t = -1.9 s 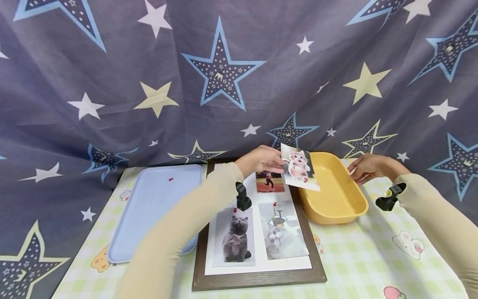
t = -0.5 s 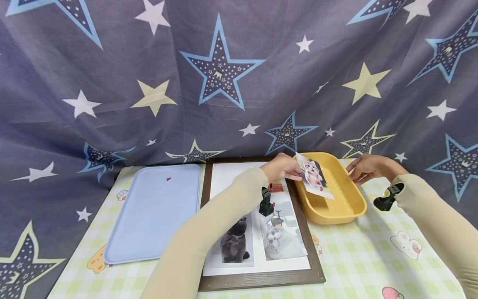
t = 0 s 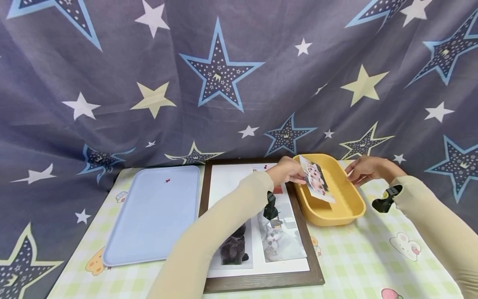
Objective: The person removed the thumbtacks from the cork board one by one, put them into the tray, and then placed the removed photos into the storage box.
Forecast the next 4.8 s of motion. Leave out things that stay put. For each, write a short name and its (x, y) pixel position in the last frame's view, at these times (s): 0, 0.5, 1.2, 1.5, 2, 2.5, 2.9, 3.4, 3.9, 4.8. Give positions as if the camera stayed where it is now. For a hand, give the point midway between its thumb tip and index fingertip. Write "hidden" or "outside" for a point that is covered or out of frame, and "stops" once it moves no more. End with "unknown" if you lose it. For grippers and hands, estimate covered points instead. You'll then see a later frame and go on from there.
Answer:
pink and white kitten photo: (316, 179) (320, 181) (319, 183) (318, 184) (320, 186) (323, 187) (323, 191) (324, 191) (324, 191) (319, 188)
left hand: (299, 174) (301, 176) (302, 177) (302, 177) (301, 177) (303, 174) (301, 173) (300, 173) (303, 177) (281, 160)

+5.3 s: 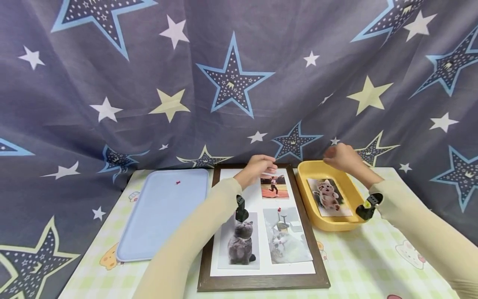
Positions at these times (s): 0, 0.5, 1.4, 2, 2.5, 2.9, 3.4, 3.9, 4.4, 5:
left hand: (269, 162) (256, 166) (254, 171) (263, 166) (265, 168) (267, 171) stops
right hand: (317, 159) (273, 168) (265, 184) stops

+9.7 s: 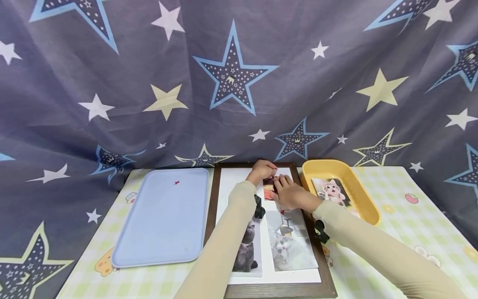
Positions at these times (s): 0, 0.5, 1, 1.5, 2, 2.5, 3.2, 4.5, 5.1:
left hand: (270, 171) (270, 169) (270, 169) (270, 169) (268, 167) (269, 165) (263, 162) (211, 158) (194, 164)

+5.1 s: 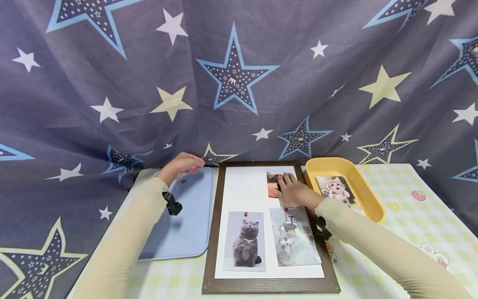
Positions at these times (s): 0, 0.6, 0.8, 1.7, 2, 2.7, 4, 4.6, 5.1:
left hand: (199, 163) (188, 170) (188, 172) (186, 179) (186, 179) (186, 179) (186, 183) (194, 178) (223, 167)

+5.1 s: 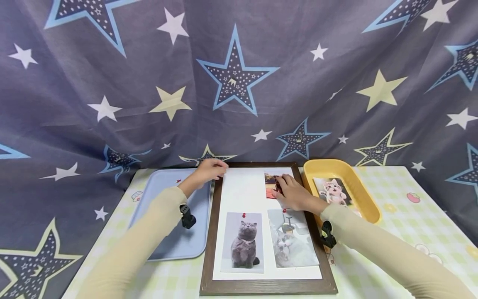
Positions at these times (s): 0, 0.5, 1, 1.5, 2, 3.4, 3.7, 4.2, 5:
left hand: (221, 168) (249, 173) (256, 174) (257, 175) (258, 175) (259, 171) (262, 174) (261, 178) (262, 179)
right hand: (269, 184) (269, 184) (269, 184) (268, 183) (268, 183) (268, 184) (268, 184) (269, 184) (280, 175)

